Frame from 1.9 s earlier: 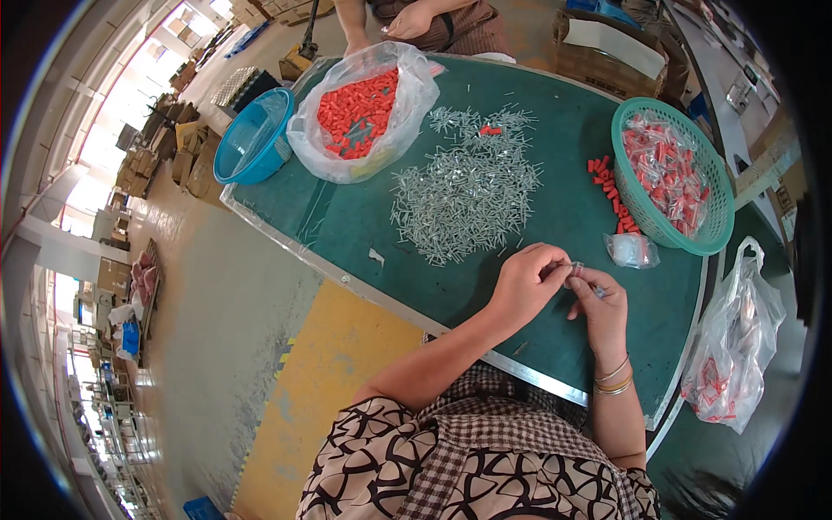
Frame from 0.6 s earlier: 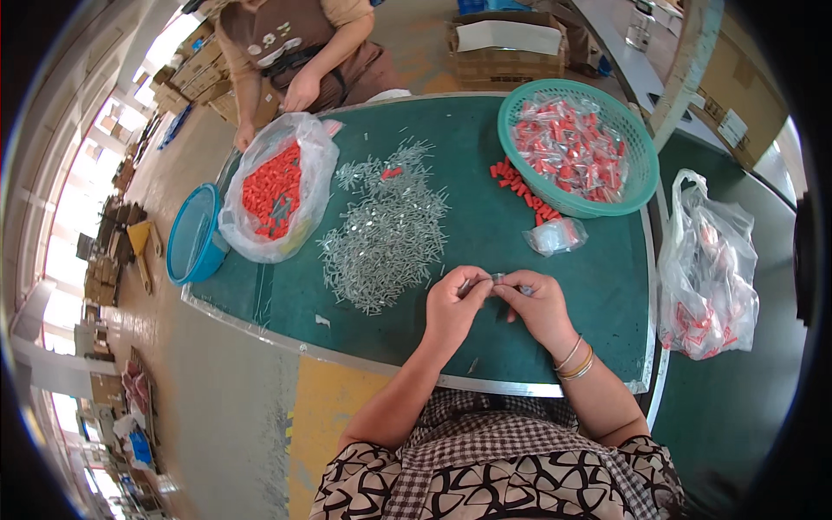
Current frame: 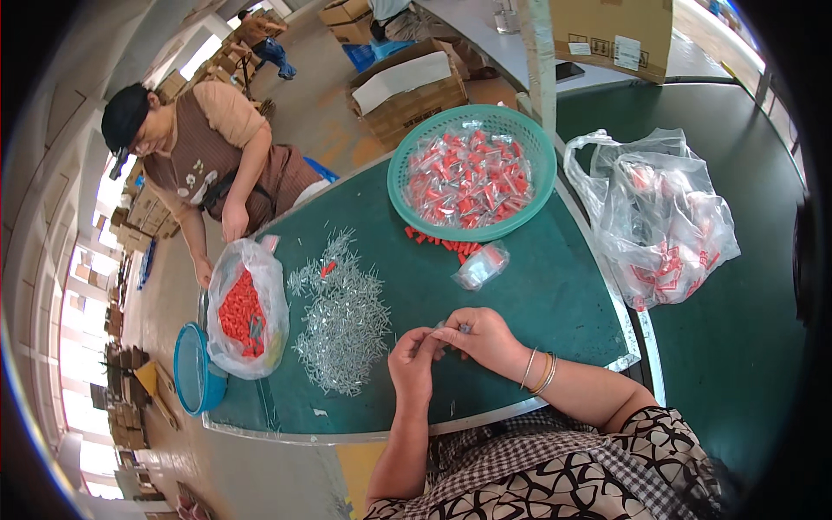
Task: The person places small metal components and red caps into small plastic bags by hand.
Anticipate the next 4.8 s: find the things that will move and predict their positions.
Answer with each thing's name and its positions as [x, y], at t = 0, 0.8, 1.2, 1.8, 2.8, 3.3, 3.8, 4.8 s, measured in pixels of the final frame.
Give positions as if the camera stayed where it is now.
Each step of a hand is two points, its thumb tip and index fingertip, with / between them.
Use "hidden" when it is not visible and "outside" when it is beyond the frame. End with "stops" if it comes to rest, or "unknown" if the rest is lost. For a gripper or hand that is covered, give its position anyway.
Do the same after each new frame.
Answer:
small clear zip bag: [438, 333] [430, 351] [431, 362] [431, 354] [435, 334] [434, 361] [437, 352] [456, 365]
bunch of folded clear bags: [464, 329] [458, 333] [454, 339] [460, 332] [463, 337] [458, 355] [460, 345] [470, 354]
left hand: [433, 336]/[435, 333] [419, 337]/[424, 336] [423, 339]/[424, 340] [425, 341]/[422, 343] [426, 339]/[426, 337] [426, 357]/[430, 353] [425, 360]/[425, 352] [453, 376]/[447, 368]
right hand: [440, 334]/[452, 340] [437, 345]/[447, 343] [436, 349]/[443, 341] [437, 349]/[438, 353] [453, 336]/[451, 326] [440, 374]/[424, 348] [439, 374]/[434, 348] [457, 390]/[439, 368]

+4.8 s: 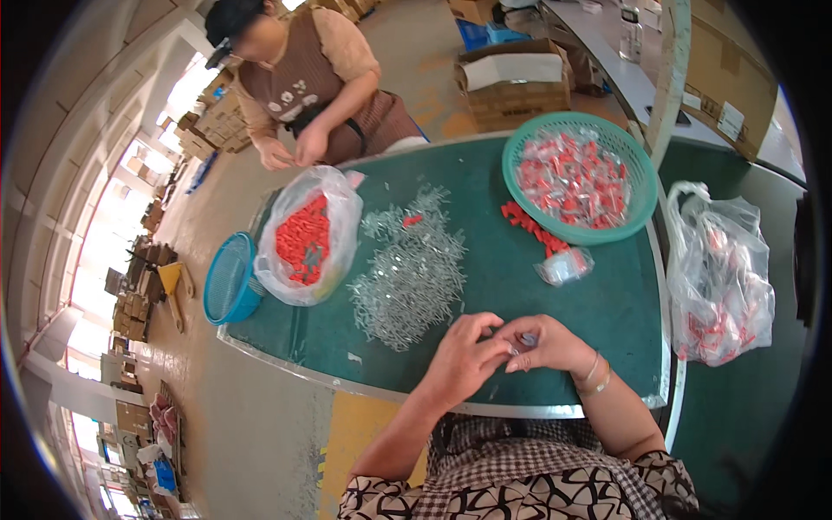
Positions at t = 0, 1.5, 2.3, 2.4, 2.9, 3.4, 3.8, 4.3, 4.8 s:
small clear zip bag: [512, 346] [505, 339] [504, 331] [502, 327] stops
bunch of folded clear bags: [529, 339] [525, 329] stops
pinch of small metal screws: hidden hidden hidden hidden hidden hidden hidden [452, 282] [497, 319]
left hand: [504, 357]/[504, 346] [493, 348]/[494, 339] [482, 342]/[490, 328] [466, 325]/[468, 308] [436, 273]/[434, 266] [434, 272]/[432, 271] [439, 272]/[438, 270] [453, 286]/[452, 281] [482, 324]/[490, 314]
right hand: [507, 371]/[494, 344] [497, 362]/[491, 334] [496, 352]/[497, 327] [497, 349]/[498, 323] [495, 343]/[496, 317] stops

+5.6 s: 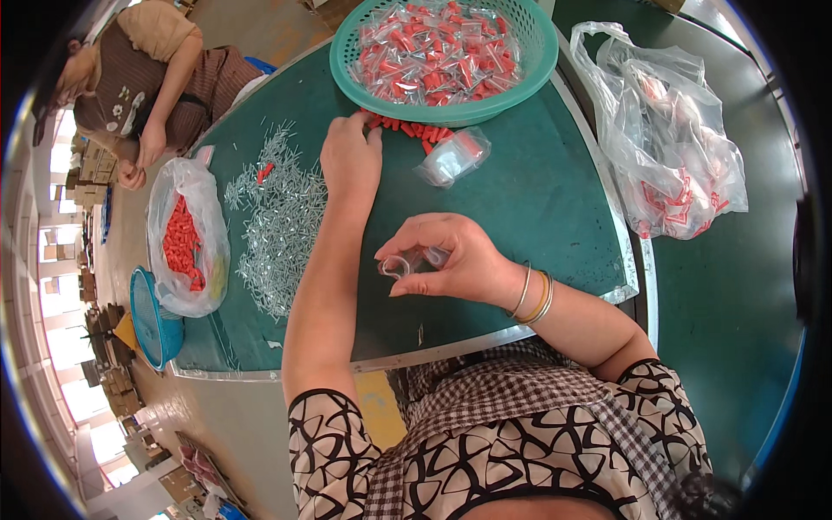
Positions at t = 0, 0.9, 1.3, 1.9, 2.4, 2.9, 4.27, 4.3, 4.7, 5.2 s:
small clear zip bag: [397, 266] [402, 241] [403, 247] [399, 244] [398, 247] [406, 245] [389, 254] [387, 251] [400, 250] hidden
bunch of folded clear bags: [435, 257] [441, 236] [441, 242] [435, 239] [435, 240] [431, 239] [441, 247] [439, 244] [449, 234] [445, 221]
red plastic cap: [373, 122] [414, 244] [416, 238] [407, 245] [407, 241] [411, 255] hidden hidden [383, 267] hidden
red plastic cap: hidden [352, 122] [352, 118] [303, 146] [299, 143] hidden hidden hidden [401, 264] hidden
left hand: [379, 131]/[374, 123] [345, 207]/[346, 190] [354, 123]/[350, 113] [330, 184]/[322, 168] [303, 151]/[304, 141] [366, 261]/[388, 242] [377, 258]/[375, 253] [376, 259]/[373, 255] [383, 233]/[381, 232] [416, 216]/[403, 197]
right hand: [397, 294]/[387, 259] [399, 270]/[390, 234] [402, 275]/[391, 239] [398, 271]/[390, 237] [398, 274]/[389, 238] [394, 271]/[388, 239] [407, 254]/[405, 249] [406, 255]/[406, 250] [416, 234]/[416, 233] [432, 206]/[411, 181]

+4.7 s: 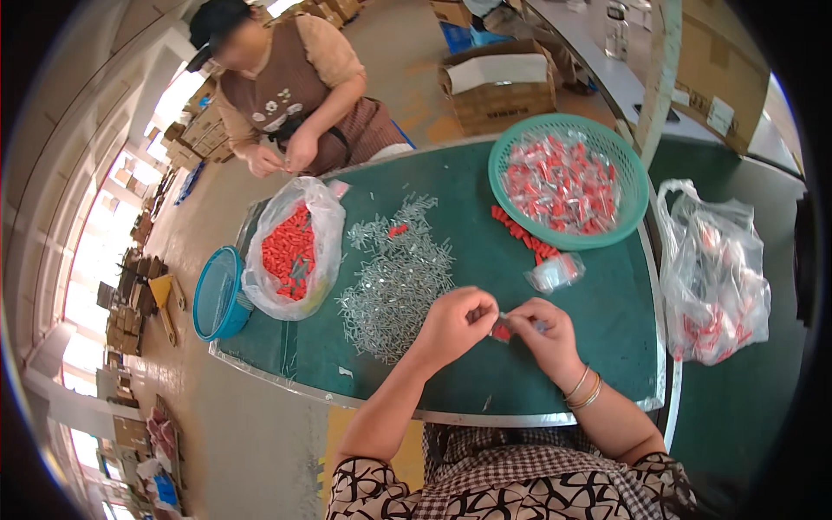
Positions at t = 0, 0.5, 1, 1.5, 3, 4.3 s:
small clear zip bag: hidden [522, 300] [511, 326] [504, 330] [492, 313] [486, 329]
bunch of folded clear bags: [539, 326] [537, 317] [526, 330] [522, 330] stops
left hand: [494, 311]/[493, 310] [521, 306]/[518, 289] [501, 325]/[501, 318] [494, 329]/[495, 329] [492, 325]/[492, 321] [482, 324]/[484, 319]
right hand: [516, 320]/[515, 319] [532, 303]/[520, 280] [517, 323]/[499, 293] [512, 327]/[498, 298] [495, 322]/[490, 321] [499, 325]/[496, 328]

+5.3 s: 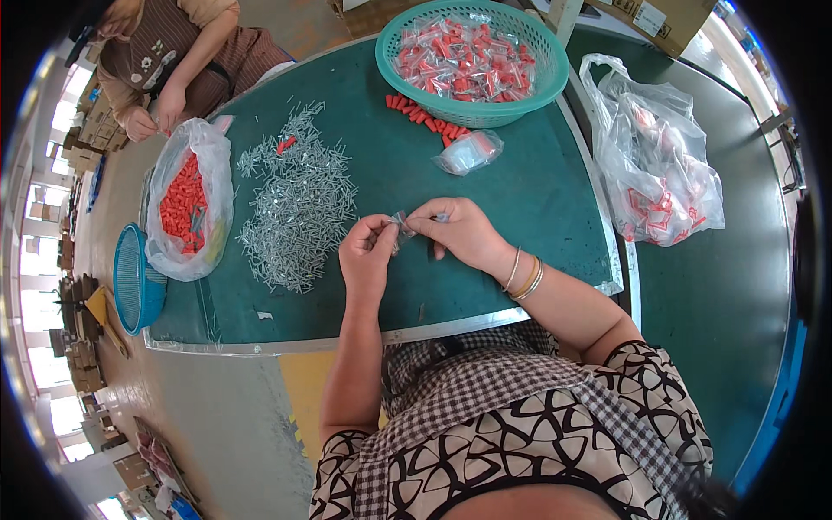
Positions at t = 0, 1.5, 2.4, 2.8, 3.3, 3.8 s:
small clear zip bag: [402, 225] [406, 231] [405, 258] [409, 255] [418, 242] [422, 255]
bunch of folded clear bags: [441, 217] [438, 229] [433, 254] [434, 250] [437, 236] [438, 244]
left hand: [393, 228]/[394, 222] [401, 232]/[399, 231] [395, 249]/[397, 252] [396, 249]/[397, 255] [405, 263]/[414, 243] [417, 270]/[420, 259]
right hand: [414, 224]/[411, 230] [420, 233]/[430, 229] [416, 276]/[393, 238] [416, 277]/[402, 242] [411, 268]/[403, 232] [414, 285]/[405, 252]

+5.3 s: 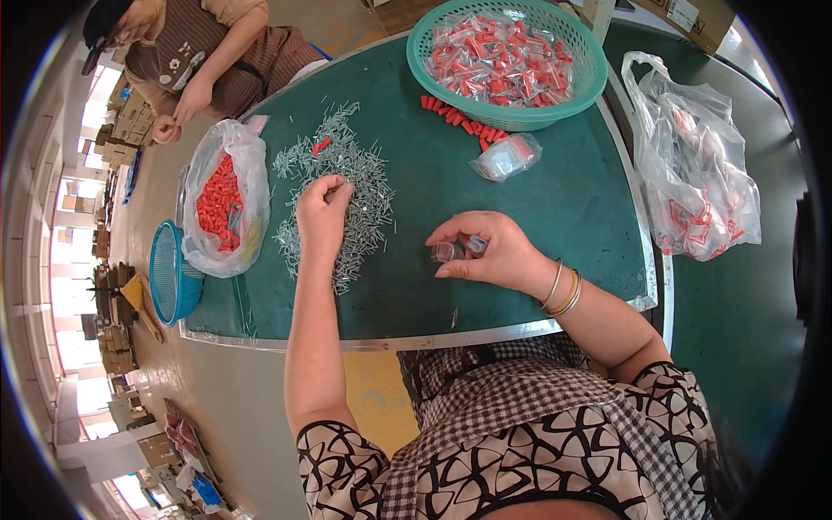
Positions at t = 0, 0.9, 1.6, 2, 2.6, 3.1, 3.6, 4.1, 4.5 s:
pinch of small metal screws: [346, 186] [343, 193] [347, 213] [348, 210] [368, 216] [371, 209] [373, 203] [380, 208] [424, 233]
left hand: [349, 187]/[346, 185] [348, 195]/[350, 195] [361, 206]/[355, 202] [349, 208]/[350, 207] [371, 219]/[366, 220] [368, 217]/[364, 221] [379, 207]/[372, 210] [388, 212]/[389, 210] [432, 239]/[432, 230]
right hand: [443, 278]/[435, 245] [443, 267]/[437, 233] [441, 263]/[435, 226] [445, 266]/[437, 231] [441, 267]/[436, 235] [438, 271]/[434, 237] [440, 270]/[433, 237] [439, 266]/[434, 233] [438, 259]/[433, 230]

